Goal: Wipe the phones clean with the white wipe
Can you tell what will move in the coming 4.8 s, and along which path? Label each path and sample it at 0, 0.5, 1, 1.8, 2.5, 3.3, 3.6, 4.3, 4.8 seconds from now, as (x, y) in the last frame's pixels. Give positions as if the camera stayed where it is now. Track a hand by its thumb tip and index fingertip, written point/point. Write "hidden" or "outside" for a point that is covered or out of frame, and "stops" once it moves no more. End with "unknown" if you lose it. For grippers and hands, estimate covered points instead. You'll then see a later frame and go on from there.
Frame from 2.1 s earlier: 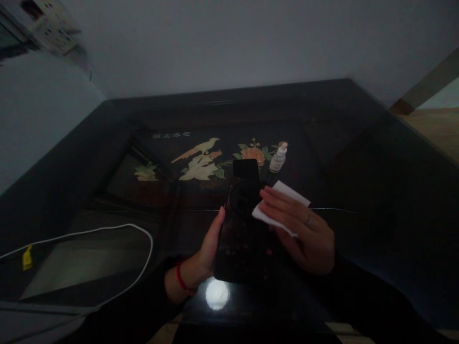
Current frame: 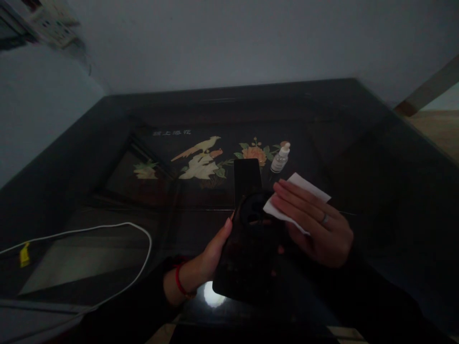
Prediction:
white wipe: (296, 200) (283, 209) (291, 203) (300, 195) (296, 193) (283, 192) (284, 196) (294, 190) (288, 194)
black phone case with charm: (248, 247) (247, 250) (236, 237) (224, 198) (217, 175) (205, 182) stops
dark blue smartphone: (248, 179) (248, 179) (248, 179) (248, 179) (248, 179) (251, 189) (245, 191) (253, 208) (273, 234)
left hand: (234, 215)/(260, 215) (235, 215)/(254, 207) (215, 203)/(261, 208) unknown
right hand: (283, 227)/(267, 206) (273, 236)/(257, 213) unknown

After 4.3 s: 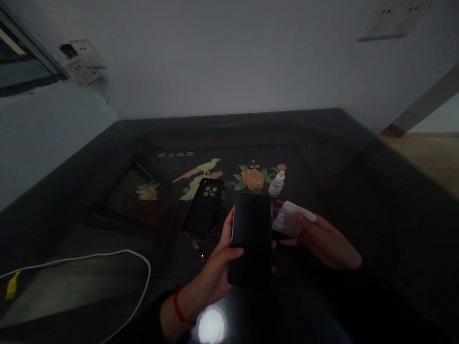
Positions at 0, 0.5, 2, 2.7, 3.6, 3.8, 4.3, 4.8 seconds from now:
white wipe: (291, 219) (285, 224) (277, 223) (286, 216) (274, 225) (250, 278) (254, 298) (294, 213)
dark blue smartphone: (252, 239) (270, 267) (267, 267) (265, 260) (262, 259) (264, 247) (258, 246) (258, 255)
left hand: (244, 249)/(234, 208) (256, 251)/(263, 228) (249, 241)/(265, 228) (246, 239)/(262, 224) (241, 235)/(258, 223) (240, 234)/(256, 223) (237, 230)/(249, 216) (240, 232)/(251, 217)
right hand: (293, 214)/(275, 205) (276, 239)/(261, 217) (280, 242)/(267, 230) (285, 239)/(270, 227) (276, 251)/(262, 241) (259, 290)/(249, 282) (262, 305)/(253, 298) (297, 231)/(283, 218)

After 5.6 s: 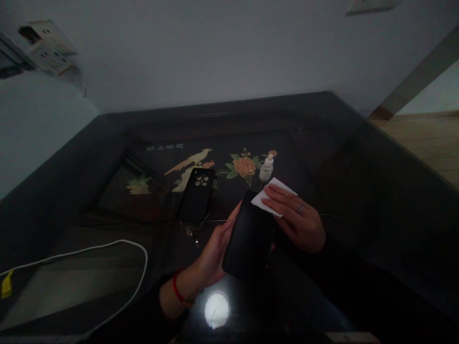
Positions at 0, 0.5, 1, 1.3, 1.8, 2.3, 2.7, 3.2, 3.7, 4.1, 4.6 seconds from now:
white wipe: (273, 196) (251, 249) (259, 205) (257, 224) (270, 206) (287, 189) (247, 207) (278, 213) (248, 247) (283, 206) (268, 198)
dark blue smartphone: (250, 234) (244, 225) (251, 240) (243, 227) (242, 226) (250, 233) (249, 243) (234, 226) (232, 236) (246, 236) (251, 240)
left hand: (234, 219)/(245, 201) (228, 213)/(235, 197) (237, 220)/(245, 204) (229, 215)/(236, 199) (226, 211)/(235, 196) (236, 222)/(237, 199) (237, 221)/(249, 212) (221, 210)/(228, 198) (229, 219)/(248, 214) (237, 223)/(252, 209) (236, 225)/(243, 204)
right hand: (276, 214)/(262, 202) (259, 266)/(245, 255) (262, 224)/(248, 213) (263, 243)/(248, 230) (272, 228)/(257, 214) (294, 189)/(281, 185) (251, 229)/(236, 215) (286, 228)/(267, 219) (259, 266)/(238, 248) (291, 205)/(276, 202) (274, 204)/(261, 194)

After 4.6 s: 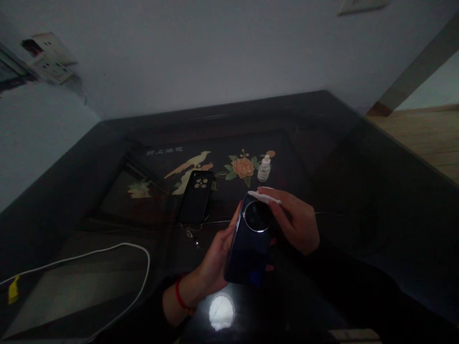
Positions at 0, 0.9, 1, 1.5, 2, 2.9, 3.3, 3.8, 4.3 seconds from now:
white wipe: (264, 198) (260, 223) (270, 205) (266, 198) (247, 216) (231, 243) (252, 241) (247, 256) (240, 265)
dark blue smartphone: (250, 240) (239, 231) (238, 232) (245, 237) (247, 238) (246, 229) (231, 221) (232, 222) (242, 227)
left hand: (234, 225)/(241, 205) (215, 212)/(227, 201) (217, 211)/(229, 201) (225, 217)/(236, 204) (222, 216)/(238, 205) (221, 217)/(233, 206) (211, 210)/(223, 196) (213, 209)/(225, 195) (223, 215)/(231, 200)
right hand: (270, 203)/(257, 194) (265, 247)/(252, 229) (273, 224)/(260, 213) (271, 215)/(254, 204) (255, 235)/(240, 222) (241, 260)/(226, 246) (261, 267)/(245, 248) (261, 285)/(242, 264) (252, 273)/(235, 262)

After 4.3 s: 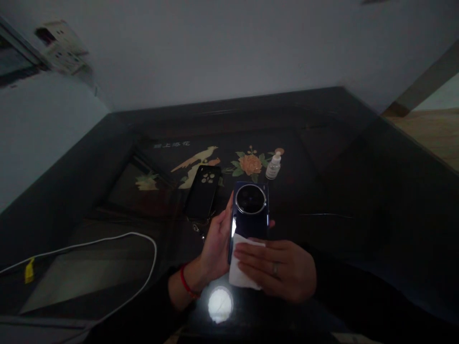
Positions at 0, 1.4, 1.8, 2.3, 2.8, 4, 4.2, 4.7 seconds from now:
white wipe: (246, 262) (252, 231) (256, 234) (256, 233) (258, 234) (274, 201) (259, 211) (296, 189)
dark blue smartphone: (249, 225) (249, 223) (247, 224) (248, 224) (247, 223) (254, 234) (256, 240) (251, 230)
left hand: (230, 211)/(238, 197) (226, 211)/(235, 199) (223, 209)/(233, 196) (225, 211)/(233, 198) (222, 208)/(233, 195) (232, 218)/(242, 198) (238, 222)/(252, 207) (229, 214)/(237, 195)
right hand: (259, 271)/(241, 259) (262, 259)/(244, 238) (262, 258)/(249, 239) (260, 256)/(247, 238) (264, 259)/(253, 240) (279, 223)/(264, 204) (264, 234)/(249, 216) (298, 212)/(284, 194)

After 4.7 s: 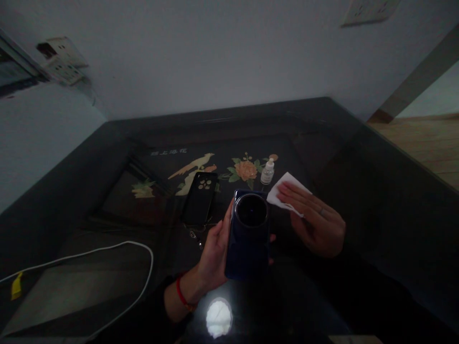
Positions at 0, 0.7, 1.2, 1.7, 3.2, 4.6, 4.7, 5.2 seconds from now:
white wipe: (288, 193) (253, 213) (278, 201) (266, 205) (247, 220) (286, 191) (282, 195) (292, 207)
dark blue smartphone: (248, 234) (253, 245) (245, 233) (250, 241) hidden (232, 221) (231, 223) (241, 220)
left hand: (227, 218)/(234, 200) (231, 224)/(247, 210) (225, 217)/(232, 201) (229, 222)/(238, 202) unknown
right hand: (291, 215)/(277, 198) (259, 233)/(245, 216) (282, 224)/(267, 207) (271, 226)/(255, 210) (257, 236)/(242, 219) (297, 206)/(282, 194) (293, 209)/(278, 202) (276, 220)/(259, 211)

